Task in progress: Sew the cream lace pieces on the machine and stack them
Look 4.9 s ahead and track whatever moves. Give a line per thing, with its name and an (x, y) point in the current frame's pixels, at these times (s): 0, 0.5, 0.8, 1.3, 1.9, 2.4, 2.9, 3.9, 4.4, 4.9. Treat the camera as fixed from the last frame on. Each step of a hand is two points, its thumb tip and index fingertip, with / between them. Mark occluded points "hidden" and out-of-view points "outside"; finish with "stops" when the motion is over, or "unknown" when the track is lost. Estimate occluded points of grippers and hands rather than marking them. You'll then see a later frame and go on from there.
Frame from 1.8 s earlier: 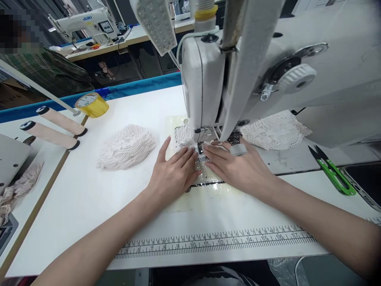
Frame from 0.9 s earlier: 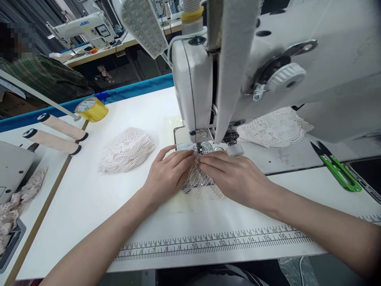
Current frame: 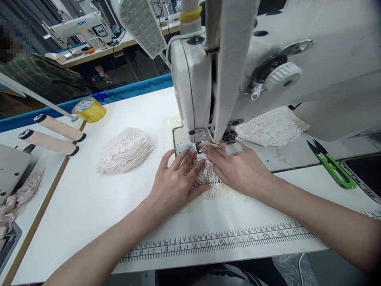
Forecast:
cream lace piece: (208, 175) (205, 169) (203, 160) (206, 170) (205, 168) (203, 163) (198, 156) (190, 146) (188, 141) (186, 136)
left hand: (208, 183)/(206, 160) (208, 195)/(208, 175) (200, 177)/(202, 175) (195, 181)/(204, 169) (196, 177)/(204, 165) (194, 171)/(202, 160) (196, 173)/(201, 164) (198, 170)/(202, 159) (200, 171)/(199, 153) (199, 167)/(194, 146)
right hand: (218, 158)/(207, 153) (215, 164)/(207, 164) (206, 180)/(205, 166) (222, 169)/(207, 176) (223, 167)/(208, 170) (220, 162)/(205, 163) (213, 164)/(204, 164) (214, 158)/(206, 158) (216, 158)/(203, 157) (218, 155)/(206, 154)

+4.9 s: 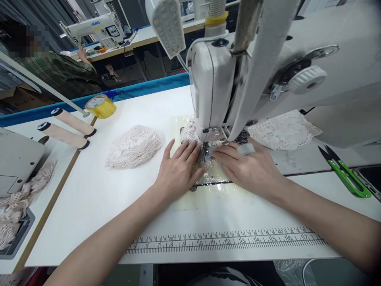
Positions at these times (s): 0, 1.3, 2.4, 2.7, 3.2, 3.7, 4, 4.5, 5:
cream lace piece: (194, 135) (196, 191) (200, 184) (199, 184) (200, 184) (200, 187) (200, 190) (200, 193) (205, 175)
left hand: (205, 166)/(202, 145) (201, 169)/(197, 165) (194, 176)/(192, 188) (191, 175)/(191, 189) (188, 176)/(190, 189) (193, 180)/(196, 186) (203, 182)/(211, 178) (204, 178)/(201, 160) (208, 182)/(214, 169)
right hand: (226, 155)/(214, 154) (211, 175)/(212, 181) (215, 173)/(210, 169) (217, 172)/(215, 176) (219, 173)/(212, 177) (220, 176)/(211, 182) (227, 196)/(213, 205) (213, 167)/(208, 172) (214, 155)/(213, 161)

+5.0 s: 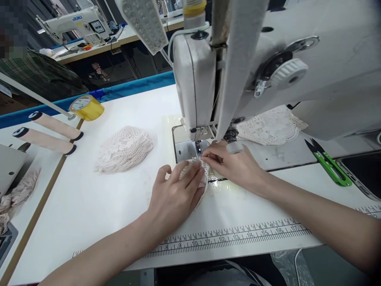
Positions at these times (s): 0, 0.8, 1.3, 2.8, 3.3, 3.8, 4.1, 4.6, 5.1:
cream lace piece: (198, 175) (199, 167) (200, 166) (195, 151) (191, 153) (189, 152) (187, 147) (188, 153) (186, 149)
left hand: (201, 181)/(206, 169) (200, 170)/(204, 158) (200, 169)/(204, 158) (196, 158)/(200, 157) (196, 173)/(204, 165) (196, 170)/(204, 163) (195, 166)/(203, 157) (198, 176)/(204, 164) (197, 170)/(202, 159)
right hand: (207, 154)/(206, 160) (216, 158)/(208, 154) (217, 158)/(208, 153) (206, 151)/(207, 154) (212, 161)/(209, 167) (213, 158)/(208, 163) (210, 155)/(205, 159) (207, 161)/(205, 158) (207, 159)/(203, 152)

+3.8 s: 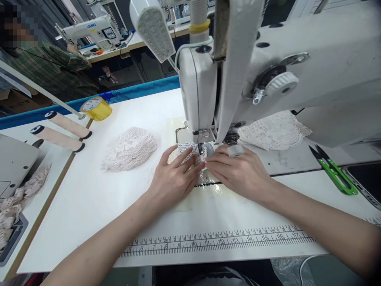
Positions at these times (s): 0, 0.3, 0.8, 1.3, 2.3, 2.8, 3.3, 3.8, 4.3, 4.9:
cream lace piece: (192, 154) (189, 149) (191, 155) (188, 151) (189, 147) (202, 171) (206, 165) (206, 162) (210, 157) (210, 157)
left hand: (198, 171)/(206, 165) (197, 167)/(204, 159) (200, 177)/(206, 166) (199, 172)/(204, 161) (193, 165)/(194, 153) (187, 166)/(201, 160) (194, 175)/(207, 166) (208, 181)/(208, 166) (206, 180)/(207, 164) (203, 182)/(207, 168)
right hand: (215, 160)/(210, 166) (212, 158)/(207, 161) (209, 163)/(207, 160) (209, 162)/(205, 154) (214, 161)/(204, 159) (218, 169)/(209, 172) (214, 161)/(210, 157) (216, 158)/(206, 151) (221, 161)/(209, 163) (221, 165)/(212, 172)

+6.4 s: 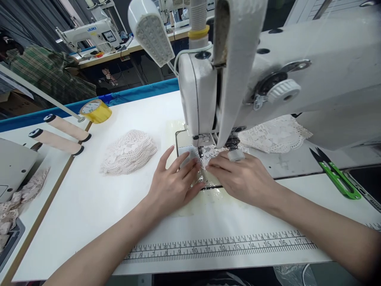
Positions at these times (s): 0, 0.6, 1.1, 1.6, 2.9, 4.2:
cream lace piece: (211, 157) (208, 153) (208, 150) (207, 153) (107, 158) hidden
left hand: (201, 179)/(205, 166) (202, 174)/(200, 155) (202, 174)/(198, 151) (199, 175)/(202, 157) (91, 145)/(100, 157) (199, 193)/(216, 175)
right hand: (222, 165)/(211, 169) (221, 163)/(207, 163) (219, 159)/(208, 155) (218, 164)/(210, 164) (125, 154)/(116, 140) (255, 145)/(260, 142)

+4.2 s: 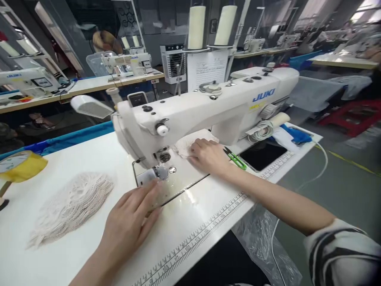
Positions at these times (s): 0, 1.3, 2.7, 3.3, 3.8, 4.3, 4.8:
cream lace piece: (190, 145) (168, 217) (162, 217) (167, 225) (177, 211) (170, 202) (171, 197)
left hand: (156, 206)/(162, 183) (157, 198)/(152, 196) (152, 201)/(152, 198) (158, 208)/(164, 210) (164, 207)/(166, 199) (162, 201)/(164, 188) (162, 197)/(163, 183)
right hand: (190, 155)/(194, 152) (159, 193)/(161, 194) (164, 191)/(159, 197) (165, 204)/(169, 210) (165, 182)/(162, 184) (175, 179)/(165, 176) (176, 178)/(163, 173)

